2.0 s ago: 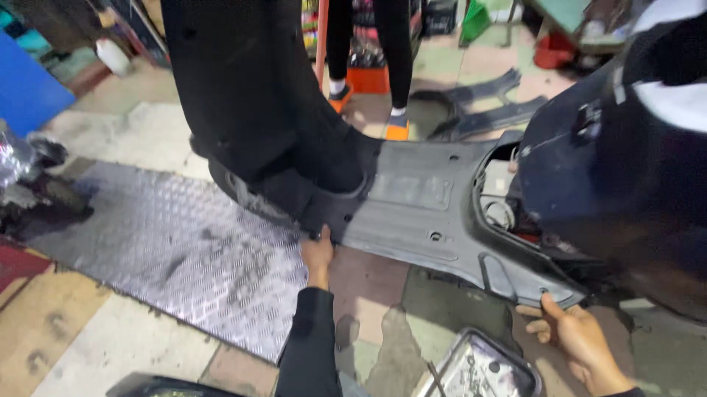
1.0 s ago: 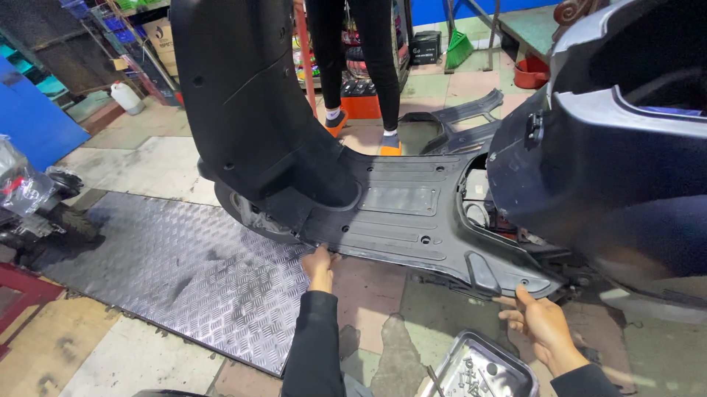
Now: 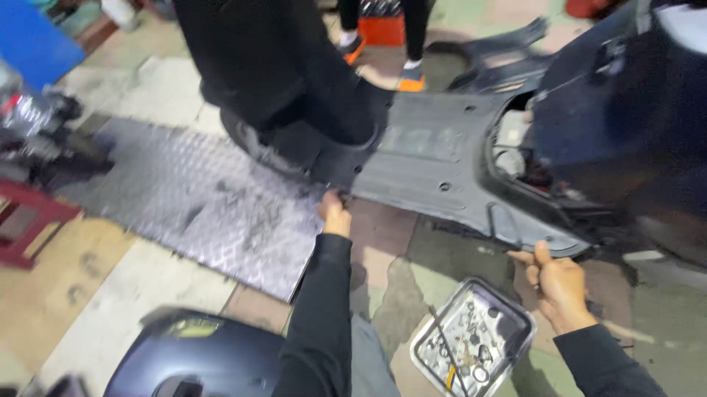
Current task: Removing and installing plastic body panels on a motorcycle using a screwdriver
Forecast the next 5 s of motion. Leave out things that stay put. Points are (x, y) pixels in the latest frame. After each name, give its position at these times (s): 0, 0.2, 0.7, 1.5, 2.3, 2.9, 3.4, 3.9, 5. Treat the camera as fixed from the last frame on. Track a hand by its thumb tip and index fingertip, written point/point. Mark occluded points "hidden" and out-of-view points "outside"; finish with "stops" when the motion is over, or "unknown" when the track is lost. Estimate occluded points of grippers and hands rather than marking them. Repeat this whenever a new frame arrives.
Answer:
grey plastic floorboard panel: (440, 165) (437, 167) (434, 165) (374, 170) (366, 174) (410, 156) (437, 160) (459, 165) (458, 169)
left hand: (336, 190)/(334, 195) (333, 195)/(334, 201) (323, 192)/(333, 196) (313, 169)/(321, 161) (314, 165)/(323, 153) (332, 177)/(335, 179) (473, 212)/(475, 182) (533, 244)/(536, 219) (514, 246)/(531, 220)
right hand: (537, 242)/(534, 269) (537, 240)/(527, 266) (515, 248)/(514, 269) (308, 146)/(314, 146) (313, 141)/(311, 141) (427, 208)/(426, 211) (547, 247)/(563, 235) (537, 241)/(543, 230) (522, 240)/(547, 230)

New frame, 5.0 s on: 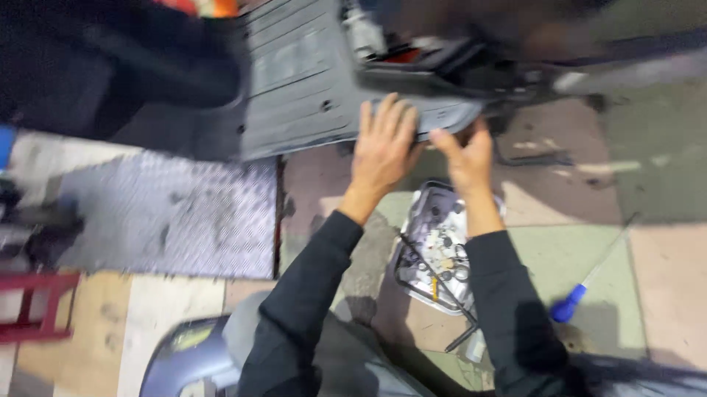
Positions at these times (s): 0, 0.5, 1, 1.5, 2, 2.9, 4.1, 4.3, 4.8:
grey plastic floorboard panel: (315, 83) (317, 87) (314, 87) (314, 88) (313, 87) (234, 126) (295, 83) (309, 79) (317, 75)
left hand: (421, 144)/(414, 106) (339, 143)/(324, 110) (342, 143)/(320, 108) (341, 145)/(319, 108) (342, 141)/(313, 106) (206, 158)/(190, 149) (235, 131)/(238, 139) (235, 130)/(243, 138) (270, 129)/(267, 151)
right hand: (429, 132)/(457, 105) (437, 128)/(459, 108) (437, 124)/(454, 109) (439, 126)/(456, 110) (439, 124)/(456, 107) (219, 181)/(204, 156) (264, 177)/(243, 122) (315, 142)/(286, 108) (320, 142)/(291, 109)

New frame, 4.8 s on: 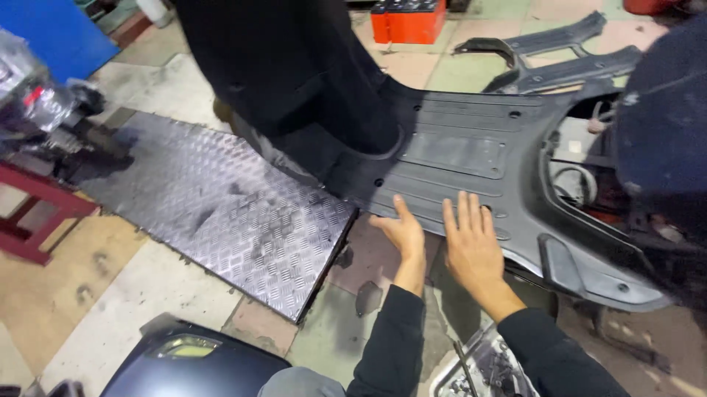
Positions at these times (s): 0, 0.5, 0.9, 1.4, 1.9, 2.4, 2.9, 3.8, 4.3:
grey plastic floorboard panel: (478, 184) (478, 187) (478, 187) (478, 186) (480, 183) (478, 189) (486, 195) (507, 194) (479, 185)
left hand: (399, 200)/(377, 214) (395, 201)/(381, 215) (422, 182)/(393, 206) (407, 190)/(388, 212) (414, 190)/(399, 206) (473, 218)/(446, 224) (471, 229)/(425, 231) (607, 308)/(587, 266) (594, 301)/(588, 273)
right hand: (453, 243)/(446, 203) (445, 235)/(442, 200) (445, 216)/(437, 191) (446, 211)/(436, 189) (463, 273)/(480, 240) (642, 296)/(653, 284) (635, 296)/(655, 279) (599, 304)/(639, 278) (596, 318)/(645, 294)

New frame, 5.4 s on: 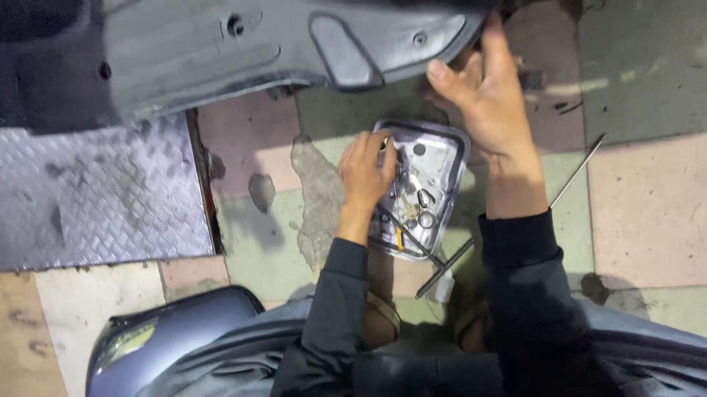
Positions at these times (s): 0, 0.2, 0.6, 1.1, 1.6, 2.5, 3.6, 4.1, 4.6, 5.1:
grey plastic floorboard panel: (215, 11) outside outside outside outside (240, 32) outside outside outside (243, 17)
small metal screw: hidden hidden hidden hidden hidden (389, 165) (418, 74) (427, 56) (435, 39) hidden
left hand: (388, 143)/(386, 135) (425, 81)/(403, 46) (424, 50)/outside (421, 71)/(413, 13) (408, 80)/(406, 28) (388, 171)/(392, 164) (421, 94)/(423, 70) (435, 37)/(426, 24) (436, 34)/(423, 28) (419, 133)/(421, 123)
right hand: (433, 64)/(457, 12) (473, 35)/(475, 3) (465, 40)/(464, 8) (452, 45)/(463, 7) (429, 77)/(462, 13) (438, 60)/(463, 21) (430, 71)/(473, 7) (427, 71)/(472, 7) (425, 71)/(472, 3) (440, 72)/(469, 22)

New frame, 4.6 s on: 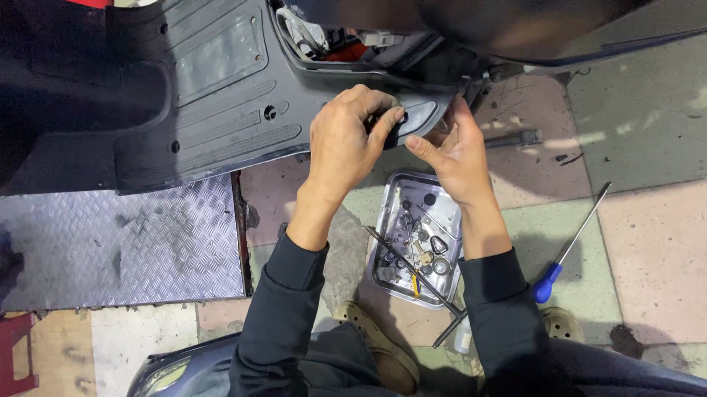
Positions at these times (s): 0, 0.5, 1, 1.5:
grey plastic floorboard panel: (254, 88) (264, 108) (262, 114) (259, 123)
left hand: (401, 112)/(393, 108) (394, 184)/(393, 177) (383, 239)/(389, 237) (400, 216)/(418, 213)
right hand: (407, 135)/(442, 83) (412, 137)/(433, 99) stops

